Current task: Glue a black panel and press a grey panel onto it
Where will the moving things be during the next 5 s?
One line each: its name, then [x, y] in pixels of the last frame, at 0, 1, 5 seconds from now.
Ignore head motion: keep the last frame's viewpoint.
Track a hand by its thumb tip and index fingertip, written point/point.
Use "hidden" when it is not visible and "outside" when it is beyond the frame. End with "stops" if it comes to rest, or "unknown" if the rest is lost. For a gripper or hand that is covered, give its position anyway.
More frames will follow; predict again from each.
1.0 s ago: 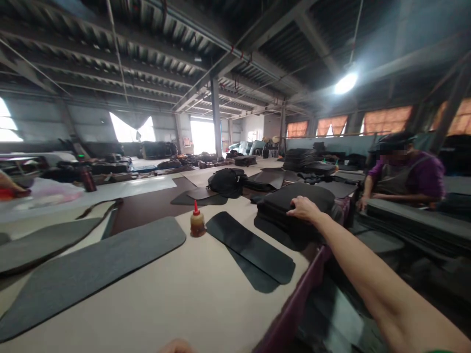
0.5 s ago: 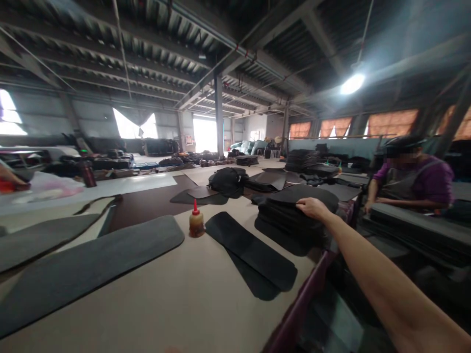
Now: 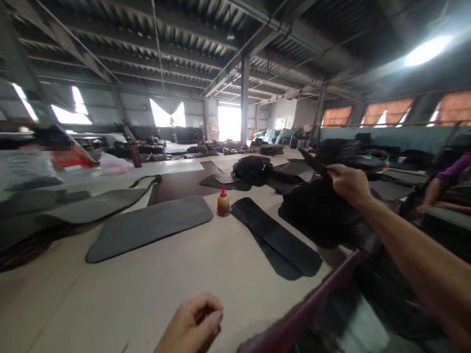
black rounded rectangular panel: [324, 172] [193, 295] [131, 333]
left hand: [224, 318]/[220, 324] [119, 352]/[123, 310] unknown
right hand: [327, 173]/[324, 170] [238, 268]/[236, 259] unknown

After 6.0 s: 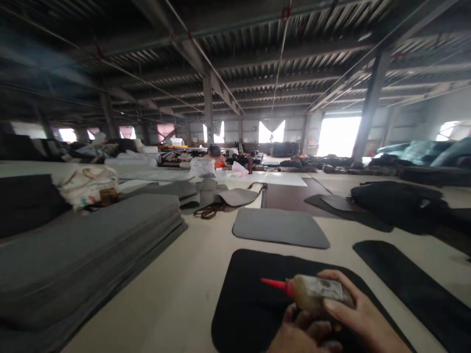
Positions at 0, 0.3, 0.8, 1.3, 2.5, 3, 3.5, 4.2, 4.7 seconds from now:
glue bottle with red nozzle: [315, 292] [312, 301] [279, 313] [274, 312] [275, 305] [272, 307] [265, 299] [259, 269] [259, 241]
left hand: outside/[345, 352] outside outside outside outside outside outside outside outside/[346, 349]
right hand: [327, 299]/[320, 282] [315, 306]/[315, 282] [279, 320]/[279, 302] [273, 315]/[274, 296] [275, 310]/[275, 279] [274, 317]/[272, 283] [266, 308]/[263, 279] [258, 273]/[258, 255] [257, 243]/[260, 232]

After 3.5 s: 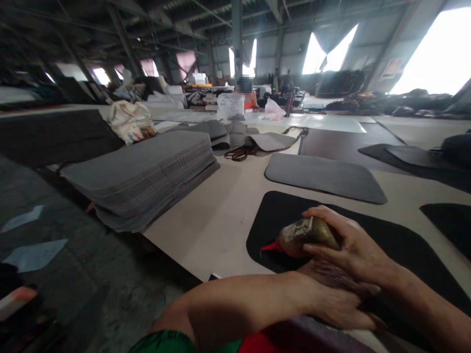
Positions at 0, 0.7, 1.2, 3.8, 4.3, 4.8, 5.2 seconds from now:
glue bottle with red nozzle: [303, 236] [297, 210] [298, 185] outside outside outside outside
left hand: [393, 333]/[375, 299] [394, 331]/[379, 291] [396, 334]/[380, 289] [347, 266]/[333, 237] [343, 261]/[332, 237] [345, 262]/[333, 238] [340, 259]/[332, 240]
right hand: [305, 243]/[303, 220] [296, 213]/[297, 197] [295, 186]/[300, 176] outside outside unknown

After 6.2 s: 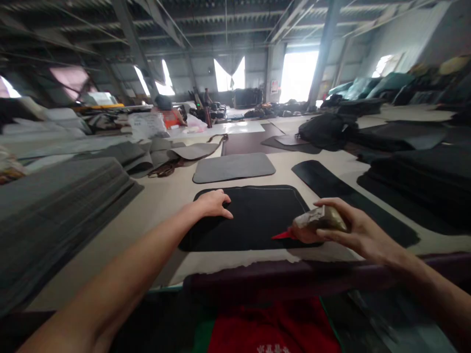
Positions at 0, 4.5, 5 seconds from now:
glue bottle with red nozzle: [316, 225] [288, 165] [288, 165]
long dark fabric strip: hidden [353, 201] [337, 209]
right hand: [316, 229]/[314, 208] [315, 179]/[320, 179] [329, 174]/[333, 179]

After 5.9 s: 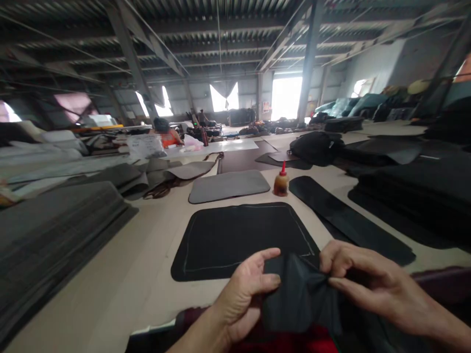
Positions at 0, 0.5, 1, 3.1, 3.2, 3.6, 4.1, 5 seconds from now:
long dark fabric strip: [300, 297] [286, 269] [279, 264] [243, 260] stops
left hand: [282, 281]/[279, 253] [239, 239]/[232, 233] [203, 233]/[200, 232] [187, 256]/[180, 260] [187, 258]/[179, 260] [186, 257]/[178, 260] [183, 254]/[175, 260] [182, 255]/[176, 262]

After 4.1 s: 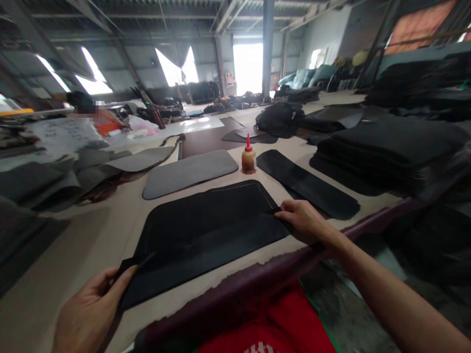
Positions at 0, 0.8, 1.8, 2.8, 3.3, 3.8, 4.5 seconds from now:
long dark fabric strip: [213, 252] [211, 252] [228, 246] [231, 246] [230, 246] [227, 247] [220, 246]
left hand: [134, 267]/[128, 274] [133, 268]/[128, 277] [127, 271]/[128, 280] [131, 271]/[127, 284] [132, 272]/[128, 283] [130, 275]/[125, 274] [221, 308]/[209, 248]

